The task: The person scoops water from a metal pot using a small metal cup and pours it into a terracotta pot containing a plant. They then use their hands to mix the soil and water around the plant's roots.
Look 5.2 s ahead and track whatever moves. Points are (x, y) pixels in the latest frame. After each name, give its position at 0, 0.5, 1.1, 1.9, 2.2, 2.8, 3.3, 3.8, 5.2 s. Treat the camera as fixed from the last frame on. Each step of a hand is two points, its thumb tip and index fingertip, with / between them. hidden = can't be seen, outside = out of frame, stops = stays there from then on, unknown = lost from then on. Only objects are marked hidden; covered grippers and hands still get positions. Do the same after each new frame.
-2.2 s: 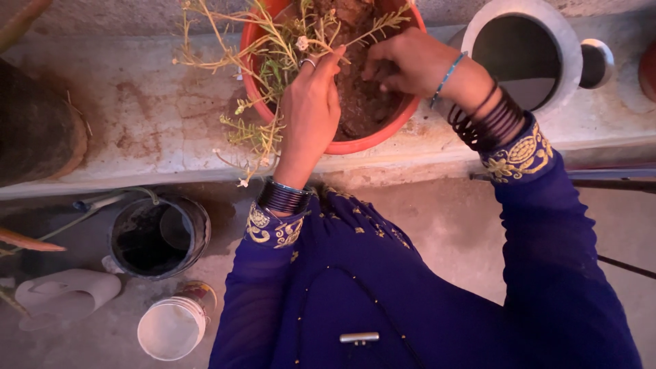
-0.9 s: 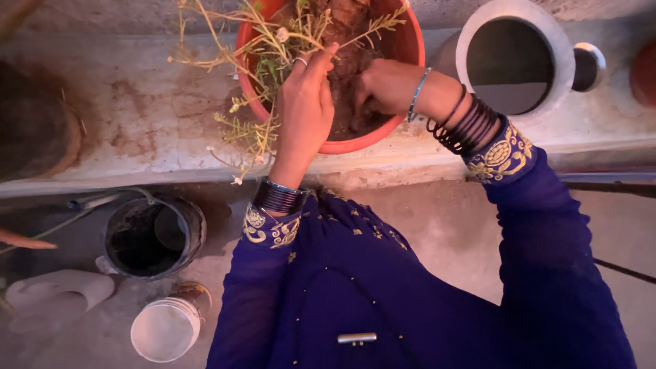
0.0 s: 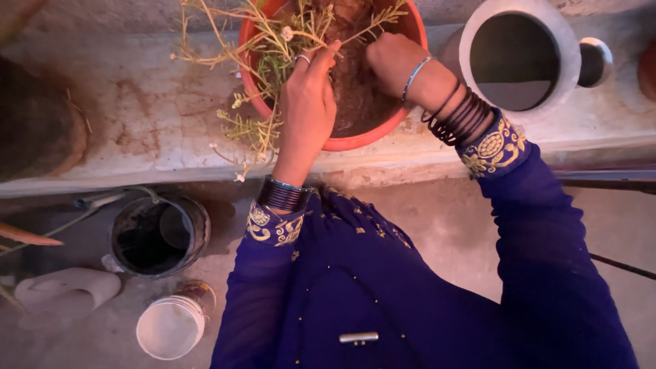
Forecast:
left hand: (323, 79)/(335, 42) (322, 78)/(335, 41) (321, 79)/(333, 42) (321, 75)/(334, 39) (322, 77)/(333, 40) (322, 76)/(334, 41) (322, 75)/(334, 41) (320, 77)/(332, 37) (304, 63)/(318, 30)
right hand: (381, 73)/(377, 68) (382, 65)/(371, 65) (371, 66)/(364, 65) (367, 77)/(348, 59) (371, 82)/(368, 61) (357, 60)/(370, 58) (359, 89)/(349, 77) (360, 95)/(360, 82) (349, 81)/(328, 65)

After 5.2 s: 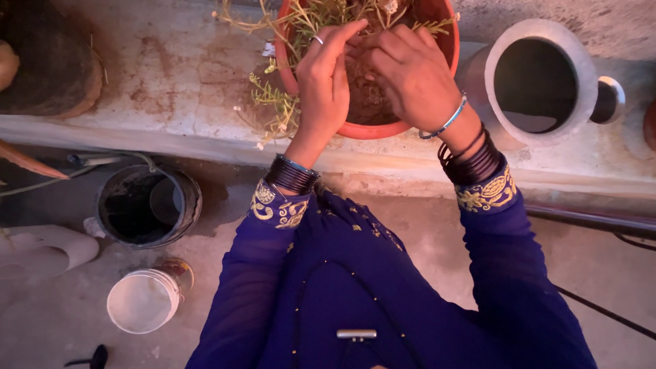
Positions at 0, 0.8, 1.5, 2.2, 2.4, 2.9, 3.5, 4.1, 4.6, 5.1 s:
leafy plant with small white flowers: (301, 36) (305, 44) (306, 45) (317, 46) (321, 47) (330, 39) (335, 34) (293, 18) (296, 22) (293, 23)
small brown twig: hidden hidden hidden hidden (449, 88) (473, 123) (421, 137) stops
left hand: (338, 51)/(361, 20) (354, 74)/(361, 49) (357, 87)/(357, 82) (362, 83)/(368, 74) (380, 92)/(390, 76) (444, 93)/(451, 78) (413, 64)/(443, 39) (333, 48)/(364, 7) (344, 56)/(366, 23) (347, 64)/(356, 12)
right hand: (378, 79)/(362, 57) (385, 72)/(378, 55) (414, 51)/(417, 50) (430, 81)/(440, 74) (473, 83)/(479, 82) (516, 117)/(522, 114) (489, 108)/(495, 106) (386, 81)/(379, 73) (394, 40)/(392, 37) (392, 45)/(381, 31)

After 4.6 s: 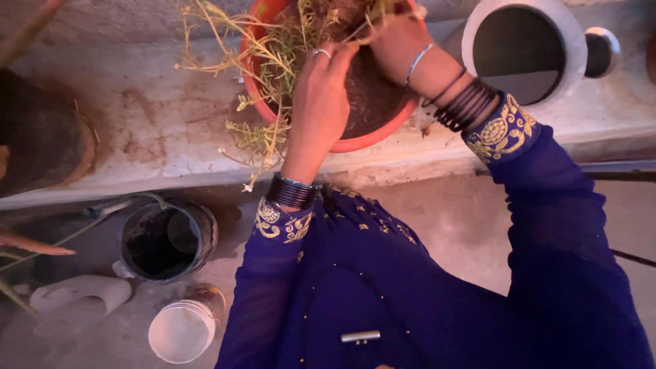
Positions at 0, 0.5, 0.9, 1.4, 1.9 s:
left hand: (336, 77)/(351, 41) (340, 81)/(338, 30) (336, 82)/(336, 21) (338, 83)/(339, 28) (339, 86)/(339, 26)

